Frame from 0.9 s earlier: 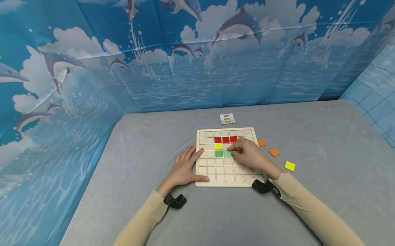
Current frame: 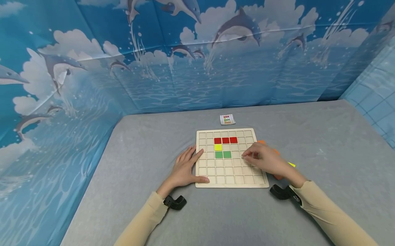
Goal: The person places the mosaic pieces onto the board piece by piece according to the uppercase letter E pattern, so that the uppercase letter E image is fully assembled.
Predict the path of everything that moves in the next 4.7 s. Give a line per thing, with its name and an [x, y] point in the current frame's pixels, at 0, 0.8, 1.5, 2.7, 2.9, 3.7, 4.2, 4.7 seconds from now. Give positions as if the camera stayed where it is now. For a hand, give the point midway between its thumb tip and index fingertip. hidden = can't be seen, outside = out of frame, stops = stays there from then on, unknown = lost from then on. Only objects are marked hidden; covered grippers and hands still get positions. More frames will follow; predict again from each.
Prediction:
green square tile: hidden [269, 166] [270, 164] [244, 156] [239, 155] stops
right hand: [250, 158] [272, 167] [274, 165] [252, 155] [247, 154] [245, 155] [249, 156] [271, 152]

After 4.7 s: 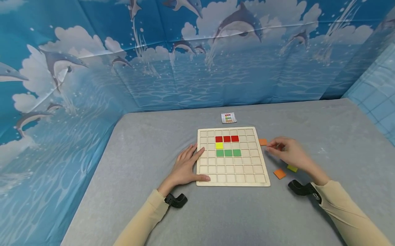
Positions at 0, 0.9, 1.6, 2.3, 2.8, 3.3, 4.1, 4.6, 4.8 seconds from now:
yellow square tile: [293, 168] [293, 163] [276, 157] [227, 159] [220, 160] stops
right hand: [273, 150] [295, 166] [280, 157] [234, 159] [228, 159] [229, 160] [238, 164] [265, 171] [273, 173]

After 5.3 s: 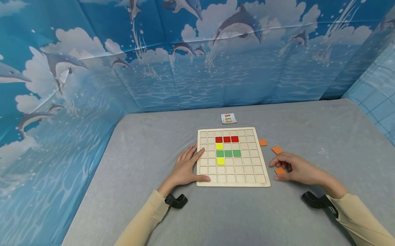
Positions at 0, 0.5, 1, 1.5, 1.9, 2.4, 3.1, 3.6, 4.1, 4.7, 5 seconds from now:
orange square tile: [280, 172] [281, 168] [282, 166] [280, 162] [249, 162] [223, 168] stops
right hand: [278, 172] [283, 169] [285, 168] [281, 164] [256, 165] [230, 169] [229, 168] [229, 172] [250, 160] [278, 152] [279, 154]

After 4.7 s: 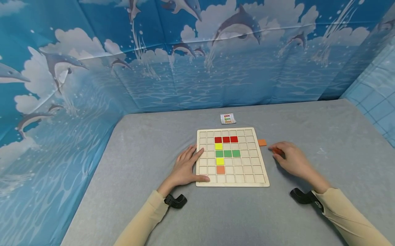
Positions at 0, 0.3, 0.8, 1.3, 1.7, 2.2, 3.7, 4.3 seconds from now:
orange square tile: [276, 150] [276, 155] [276, 156] [272, 153] [250, 161] [231, 169] stops
right hand: [277, 152] [278, 154] [278, 158] [275, 154] [256, 162] [237, 170] [245, 162] [269, 142]

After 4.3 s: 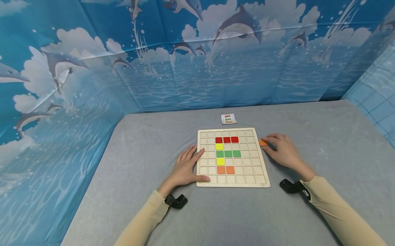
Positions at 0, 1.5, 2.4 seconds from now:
orange square tile: [263, 143] [251, 162] [239, 170]
right hand: [270, 143] [258, 163] [246, 169]

